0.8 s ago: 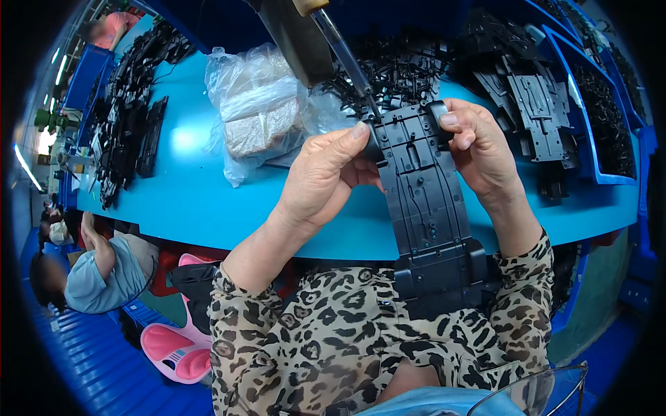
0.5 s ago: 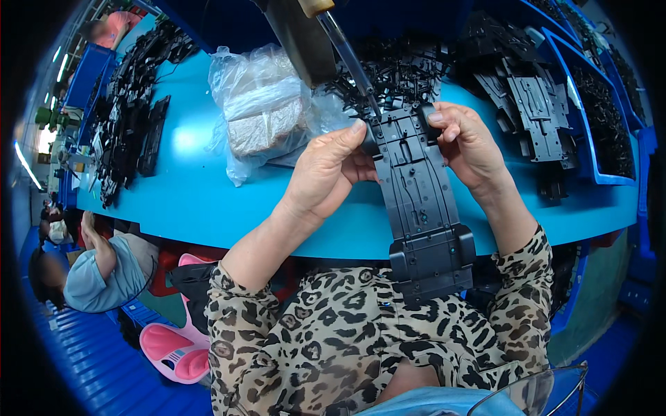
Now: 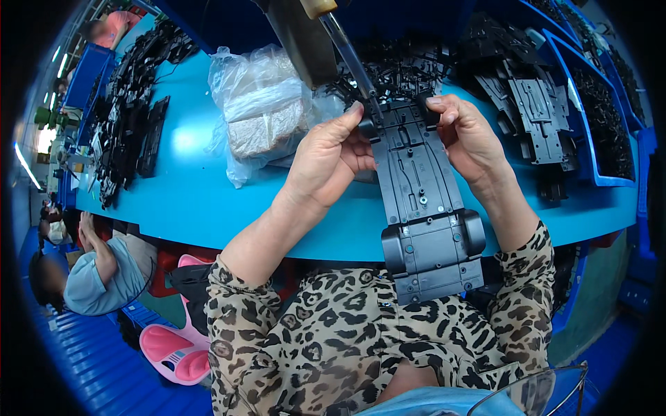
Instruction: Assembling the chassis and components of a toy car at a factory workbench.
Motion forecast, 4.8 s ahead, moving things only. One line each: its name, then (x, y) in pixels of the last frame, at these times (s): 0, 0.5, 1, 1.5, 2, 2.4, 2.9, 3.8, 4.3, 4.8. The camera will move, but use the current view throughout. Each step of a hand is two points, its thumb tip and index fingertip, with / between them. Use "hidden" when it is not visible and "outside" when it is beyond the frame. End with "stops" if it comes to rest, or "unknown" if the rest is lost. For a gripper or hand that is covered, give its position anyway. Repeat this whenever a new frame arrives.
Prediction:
left hand: (352, 105)/(377, 117) (354, 98)/(375, 111) (353, 96)/(374, 107) (353, 95)/(374, 105) (353, 95)/(372, 106) (353, 96)/(373, 104) (354, 95)/(373, 105) (353, 95)/(373, 106) (350, 97)/(375, 109) (358, 117)/(387, 128)
right hand: (437, 100)/(442, 113) (440, 96)/(444, 109) (440, 94)/(447, 109) (440, 92)/(453, 111) (439, 92)/(453, 112) (439, 92)/(454, 109) (442, 92)/(452, 109) (442, 91)/(456, 112) (441, 91)/(457, 113) (437, 103)/(448, 117)

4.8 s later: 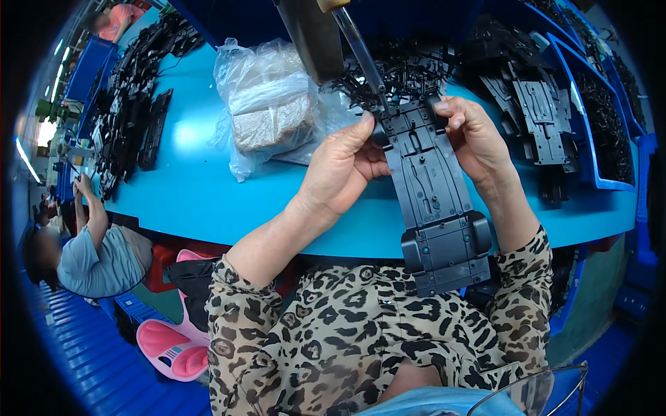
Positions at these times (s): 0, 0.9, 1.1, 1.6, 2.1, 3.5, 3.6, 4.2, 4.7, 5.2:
black plastic toy car chassis: (433, 192) (441, 207) (442, 210) (440, 205) (440, 205) (444, 205) (442, 206) (440, 204) (427, 205) (416, 208)
left hand: (364, 112)/(393, 125) (374, 139)/(400, 152) (372, 133)/(402, 144) (365, 122)/(399, 134) (366, 121)/(399, 136) (370, 126)/(403, 140) (369, 126)/(403, 141) (373, 126)/(402, 140) (365, 137)/(390, 146) (356, 146)/(378, 153)
right hand: (443, 101)/(453, 115) (449, 122)/(455, 127) (452, 120)/(457, 126) (449, 109)/(463, 125) (451, 109)/(460, 122) (457, 114)/(451, 120) (457, 116)/(450, 121) (456, 118)/(447, 119) (441, 125)/(443, 127) (430, 133)/(439, 137)

